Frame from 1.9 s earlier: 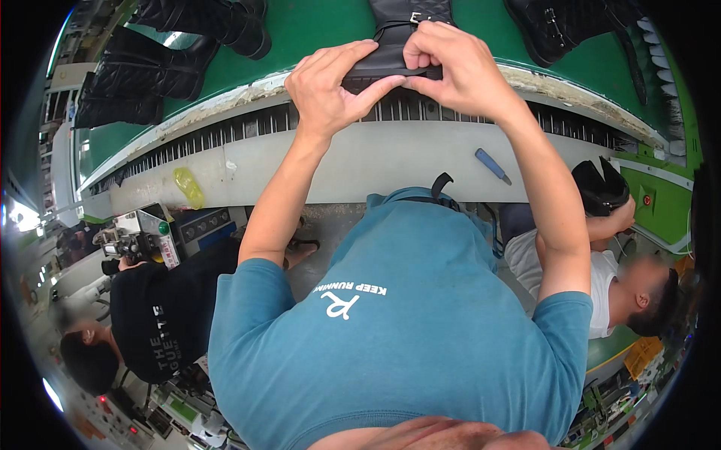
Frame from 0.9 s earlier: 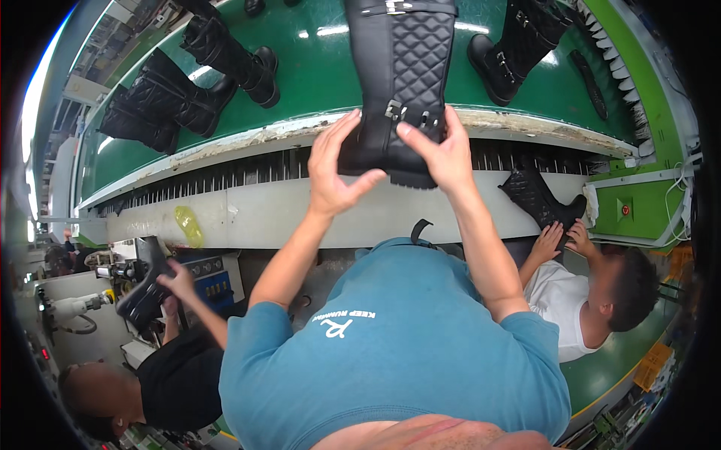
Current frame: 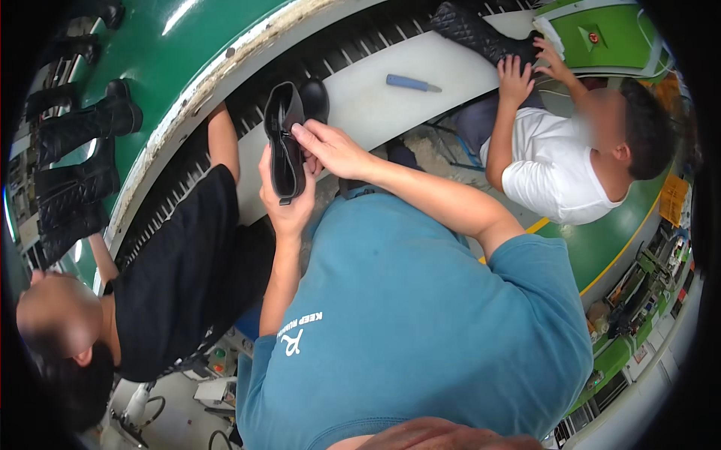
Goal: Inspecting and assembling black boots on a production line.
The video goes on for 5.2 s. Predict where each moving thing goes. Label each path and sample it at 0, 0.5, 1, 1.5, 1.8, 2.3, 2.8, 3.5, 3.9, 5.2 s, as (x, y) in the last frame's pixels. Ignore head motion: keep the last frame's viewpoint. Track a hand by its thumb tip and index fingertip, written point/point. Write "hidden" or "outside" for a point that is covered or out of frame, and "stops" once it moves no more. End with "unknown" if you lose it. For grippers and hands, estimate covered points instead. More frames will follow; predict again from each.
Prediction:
black quilted buckle boot: (291, 137) (278, 146) (274, 146) (280, 136) (345, 88) (421, 89) (535, 44) outside outside outside
black quilted buckle boot: outside outside outside outside outside outside (111, 17) hidden hidden hidden
black rubber sole: outside outside outside outside outside outside outside outside outside (306, 129)
left hand: (307, 163)/(275, 140) (290, 162)/(280, 153) (286, 159)/(278, 155) (272, 161)/(272, 166) (353, 118)/(341, 110) outside (169, 7)/(139, 17) (175, 125)/(162, 128) (233, 167)/(229, 166) (278, 99)/(277, 95)
right hand: (299, 130)/(302, 149) (294, 137)/(294, 146) (289, 135)/(295, 140) (333, 145)/(336, 139) (329, 161)/(336, 115) (396, 126)/(396, 115) (487, 80)/(494, 52) outside outside (430, 20)/(434, 12)

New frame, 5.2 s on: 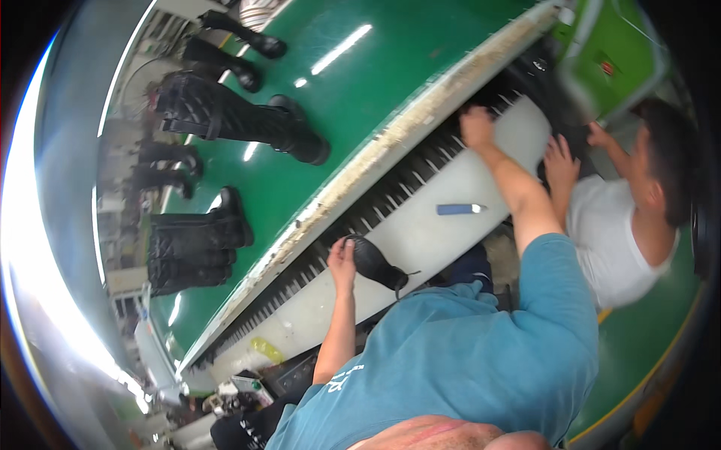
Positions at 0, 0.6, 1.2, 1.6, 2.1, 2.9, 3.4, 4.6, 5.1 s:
black rubber sole: (375, 263) (372, 255) (372, 255) (372, 255) (372, 255) (372, 255) (372, 255) (372, 255) (392, 267)
black quilted buckle boot: hidden hidden (387, 190) (380, 236) (386, 275) (400, 264) (400, 259) (435, 316) (504, 262)
left hand: (350, 241)/(349, 236) (348, 268)/(341, 269) (385, 260)/(376, 252) (389, 254)/(356, 232) (377, 264)/(365, 250) (393, 259)/(391, 250) (393, 258)/(394, 247) (380, 254)/(351, 234) (370, 247)/(351, 252)
right hand: (465, 129)/(465, 119) (459, 115)/(452, 105) (395, 189)/(401, 190) (411, 250)/(413, 244) (419, 268)/(423, 271) (402, 242)/(406, 252) (406, 221)/(415, 221) (398, 269)/(390, 241) (455, 234)/(447, 249)

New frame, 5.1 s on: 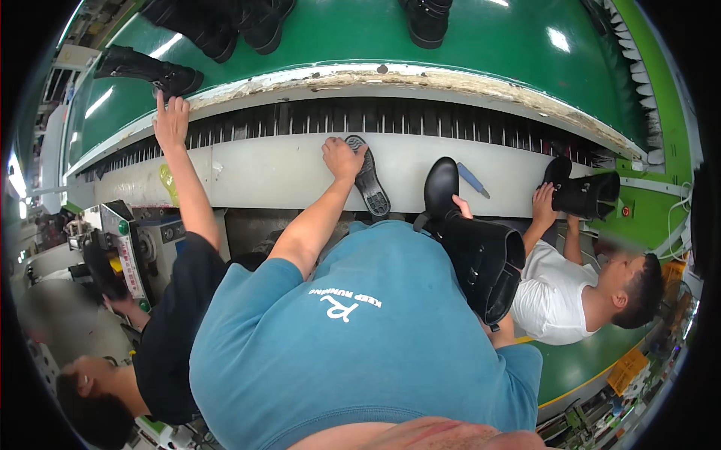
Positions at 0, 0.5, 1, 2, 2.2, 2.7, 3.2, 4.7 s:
black rubber sole: (367, 178) (382, 157) (409, 98) (491, 80) (494, 87) (500, 94) (501, 119) (403, 147)
black quilted buckle boot: (473, 247) (478, 239) (543, 211) (474, 260) (474, 262) (478, 266) (474, 275) (466, 251)
left hand: (363, 146)/(341, 136) (382, 129)/(379, 129) (393, 25)/(414, 15) (510, 159)/(519, 67) (511, 162)/(522, 74) (515, 163)/(528, 76) (510, 154)/(515, 80) (370, 234)/(362, 137)
right hand: (452, 195)/(434, 201) (478, 175)/(449, 173) (530, 102)/(473, 103) (493, 198)/(459, 134) (491, 199)/(456, 137) (497, 203)/(463, 139) (490, 213)/(463, 140) (476, 190)/(485, 173)

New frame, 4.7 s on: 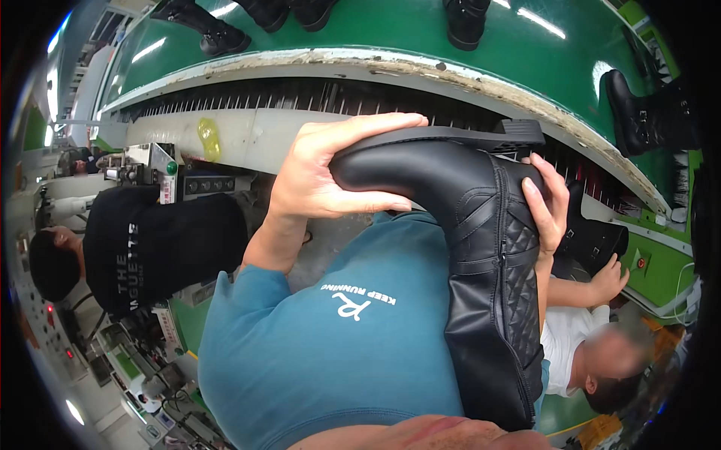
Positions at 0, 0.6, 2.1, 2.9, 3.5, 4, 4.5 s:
black rubber sole: (451, 135) (434, 134) (482, 216) (431, 204) (533, 216) (560, 169) (553, 181)
black quilted buckle boot: (490, 247) (509, 246) (520, 146) (504, 141) (465, 54) (410, 106) (389, 133)
left hand: (404, 208)/(416, 114) (396, 196)/(405, 127) (496, 245)/(505, 175) (402, 219)/(440, 153) (504, 205)/(527, 119) (473, 211)/(471, 120) (463, 231)/(466, 149)
right hand: (509, 196)/(520, 179) (508, 192)/(512, 152) (486, 229)/(519, 218) (529, 183)/(500, 163) (561, 181)/(596, 124) (617, 222)/(588, 120) (602, 230)/(570, 122)

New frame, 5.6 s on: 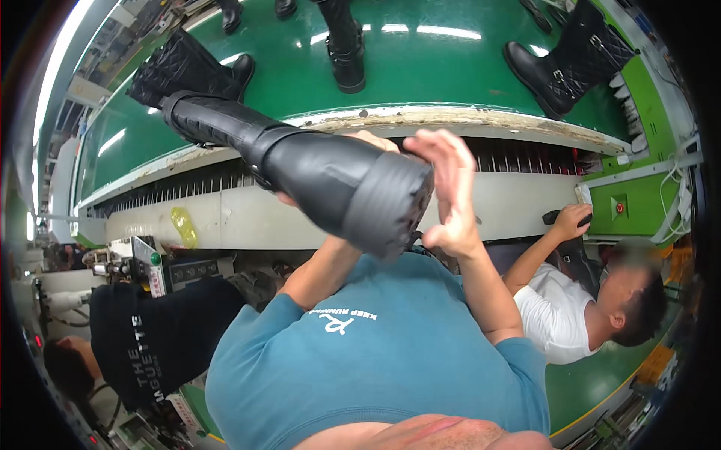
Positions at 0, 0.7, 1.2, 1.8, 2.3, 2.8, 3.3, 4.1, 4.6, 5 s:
black rubber sole: (394, 202) (471, 211) (449, 126) (446, 129) (454, 126) (453, 114) (412, 121) (413, 114) (427, 122) (433, 133)
black quilted buckle boot: (295, 163) (411, 138) (458, 89) (444, 100) (455, 91) (478, 69) (448, 88) (448, 62) (449, 67) (457, 84)
left hand: (320, 172)/(354, 134) (437, 243)/(426, 156) (428, 132)/(434, 78) (439, 130)/(424, 83) (429, 126)/(422, 79) (453, 105)/(430, 20) (401, 128)/(375, 92) (415, 114)/(414, 87) (420, 125)/(422, 101) (433, 147)/(408, 95)
right hand: (423, 263)/(442, 131) (503, 174)/(513, 141) (473, 130)/(488, 95) (459, 131)/(477, 95) (475, 135)/(483, 101) (454, 82)/(459, 17) (447, 135)/(451, 105) (426, 116)/(432, 100) (438, 122)/(449, 65) (439, 136)/(455, 68)

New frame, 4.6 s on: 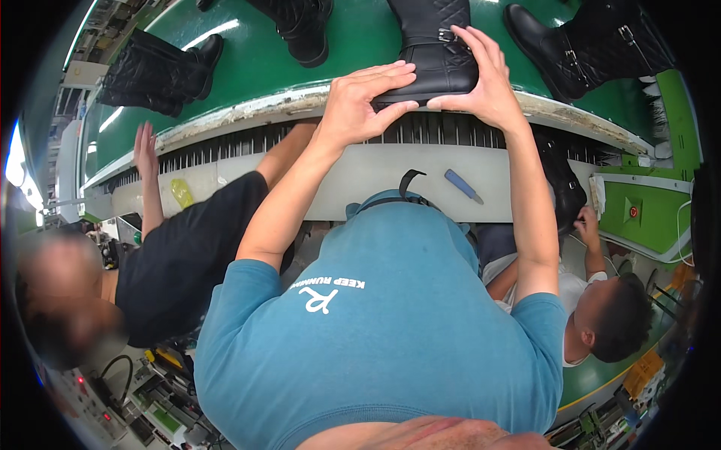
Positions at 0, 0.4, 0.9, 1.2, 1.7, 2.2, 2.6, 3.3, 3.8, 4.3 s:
black rubber sole: (419, 100) (425, 114) (429, 107) (426, 119) (382, 23) hidden hidden hidden hidden hidden
black quilted buckle boot: (434, 47) (442, 73) (447, 64) (446, 72) outside outside outside stops
left hand: (410, 104)/(412, 76) (425, 129)/(396, 69) (414, 109)/(396, 68) (403, 121)/(387, 73) (333, 169)/(325, 158) (339, 214)/(334, 200) (357, 208)/(355, 194) (480, 86)/(479, 74) (463, 87)/(464, 77) (471, 82)/(468, 72)
right hand: (434, 100)/(449, 33) (433, 116)/(456, 39) (458, 62)/(477, 45) (460, 71)/(466, 57) outside (353, 35)/(389, 9) (416, 97)/(419, 89) (638, 91)/(642, 97) (648, 122)/(647, 127) (636, 86)/(642, 90)

